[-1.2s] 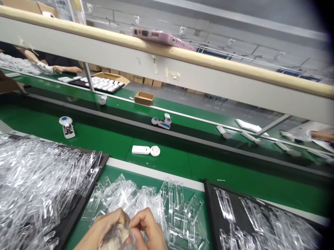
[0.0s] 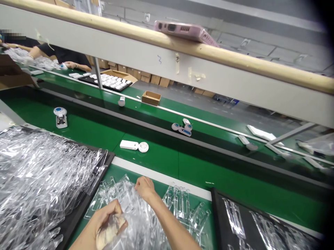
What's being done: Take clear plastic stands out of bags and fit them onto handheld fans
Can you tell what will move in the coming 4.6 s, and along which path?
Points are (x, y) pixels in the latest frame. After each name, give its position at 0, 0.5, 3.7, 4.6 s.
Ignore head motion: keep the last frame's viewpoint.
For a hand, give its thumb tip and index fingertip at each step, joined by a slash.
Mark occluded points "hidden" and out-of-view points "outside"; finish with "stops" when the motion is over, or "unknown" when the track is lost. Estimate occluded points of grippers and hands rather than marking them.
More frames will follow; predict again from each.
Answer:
white handheld fan: (135, 146) (135, 146) hidden (153, 214)
thin clear plastic bag: (135, 200) (138, 208) hidden hidden
right hand: (136, 187)/(136, 189) (150, 202)/(147, 211) outside (176, 195)/(165, 185)

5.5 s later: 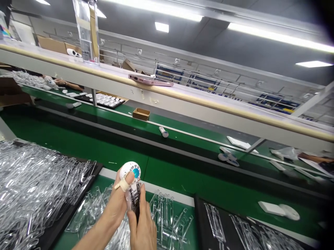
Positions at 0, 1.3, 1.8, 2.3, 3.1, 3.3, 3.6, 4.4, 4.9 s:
white handheld fan: (133, 186) hidden (113, 148) stops
bunch of crumpled plastic bags: hidden (124, 224) (125, 230) (126, 229) (135, 221) (136, 221) (135, 223) (120, 240) outside
thin clear plastic bag: hidden (141, 229) (145, 234) (142, 247) (162, 240) (166, 239) (170, 236) hidden hidden
thin clear plastic bag: hidden hidden hidden hidden hidden hidden hidden (158, 231) (159, 215)
right hand: (132, 208)/(145, 185) (143, 231)/(146, 205) (155, 211)/(147, 214) (154, 228)/(155, 233) (178, 235)/(175, 243) (183, 232)/(181, 240) (187, 227)/(185, 233) (161, 222)/(159, 217) (174, 228)/(172, 235)

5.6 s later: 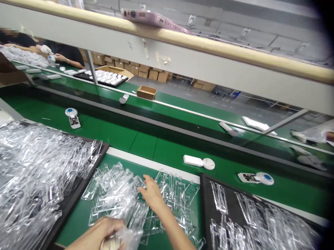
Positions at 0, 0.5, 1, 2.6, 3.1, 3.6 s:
bunch of crumpled plastic bags: (124, 240) (124, 232) (135, 227) hidden hidden (136, 220)
thin clear plastic bag: (130, 194) (134, 194) (147, 196) hidden hidden hidden
thin clear plastic bag: hidden hidden (117, 185) (122, 184) (122, 185) (149, 187)
left hand: (123, 241)/(123, 238) (129, 228)/(122, 234) (138, 224)/(132, 230) unknown
right hand: (141, 188)/(143, 178) (144, 182)/(142, 183) (159, 191)/(157, 198) (135, 175)/(132, 173) (139, 174)/(136, 177) (163, 190)/(157, 193)

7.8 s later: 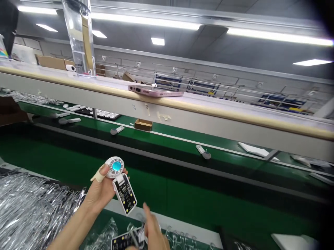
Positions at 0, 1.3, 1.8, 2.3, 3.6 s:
white handheld fan: (121, 185) outside (153, 225) hidden (110, 177)
white handheld fan: (130, 240) (130, 240) (130, 240) (130, 240) (155, 228)
clear plastic stand: (137, 235) outside (170, 241) hidden (114, 183)
clear plastic stand: hidden hidden hidden outside (160, 249)
left hand: (112, 164)/(112, 164) outside/(158, 223) (163, 221)/(157, 213) unknown
right hand: (139, 232)/(141, 203) (199, 232)/(178, 237) (185, 221)/(173, 234) outside outside/(167, 223)

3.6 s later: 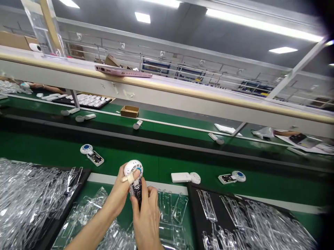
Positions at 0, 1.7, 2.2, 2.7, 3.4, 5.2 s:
white handheld fan: (135, 182) hidden (106, 150) stops
white handheld fan: (186, 178) (186, 178) (154, 165) (159, 163) (154, 175) (88, 147)
white handheld fan: (232, 178) (232, 178) (232, 178) (232, 178) (232, 178) (162, 170)
clear plastic stand: (136, 191) hidden (25, 141) stops
clear plastic stand: hidden (152, 213) (156, 200) (159, 187) (148, 191) (87, 152)
right hand: (136, 194)/(142, 177) (155, 197)/(154, 206) unknown

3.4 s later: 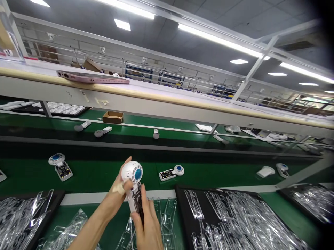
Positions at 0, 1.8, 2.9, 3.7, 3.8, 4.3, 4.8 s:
white handheld fan: (134, 187) (60, 164) stops
white handheld fan: (172, 173) (149, 177) (144, 185) (129, 199) (128, 201) (140, 169) (130, 171)
clear plastic stand: (136, 201) (59, 170) stops
clear plastic stand: hidden (175, 208) (146, 195) (142, 206) (139, 208) (144, 171) (135, 173)
left hand: (131, 179)/(133, 164) (160, 174)/(156, 169) (149, 172)/(140, 169) (138, 194)/(136, 190) (137, 192)/(134, 190) (71, 213)/(73, 208) (51, 241)/(63, 231)
right hand: (138, 209)/(144, 187) (177, 203)/(179, 203) (144, 202)/(149, 184) (154, 190)/(145, 203) (152, 192)/(144, 205) (149, 164)/(148, 171) (99, 236)/(98, 233)

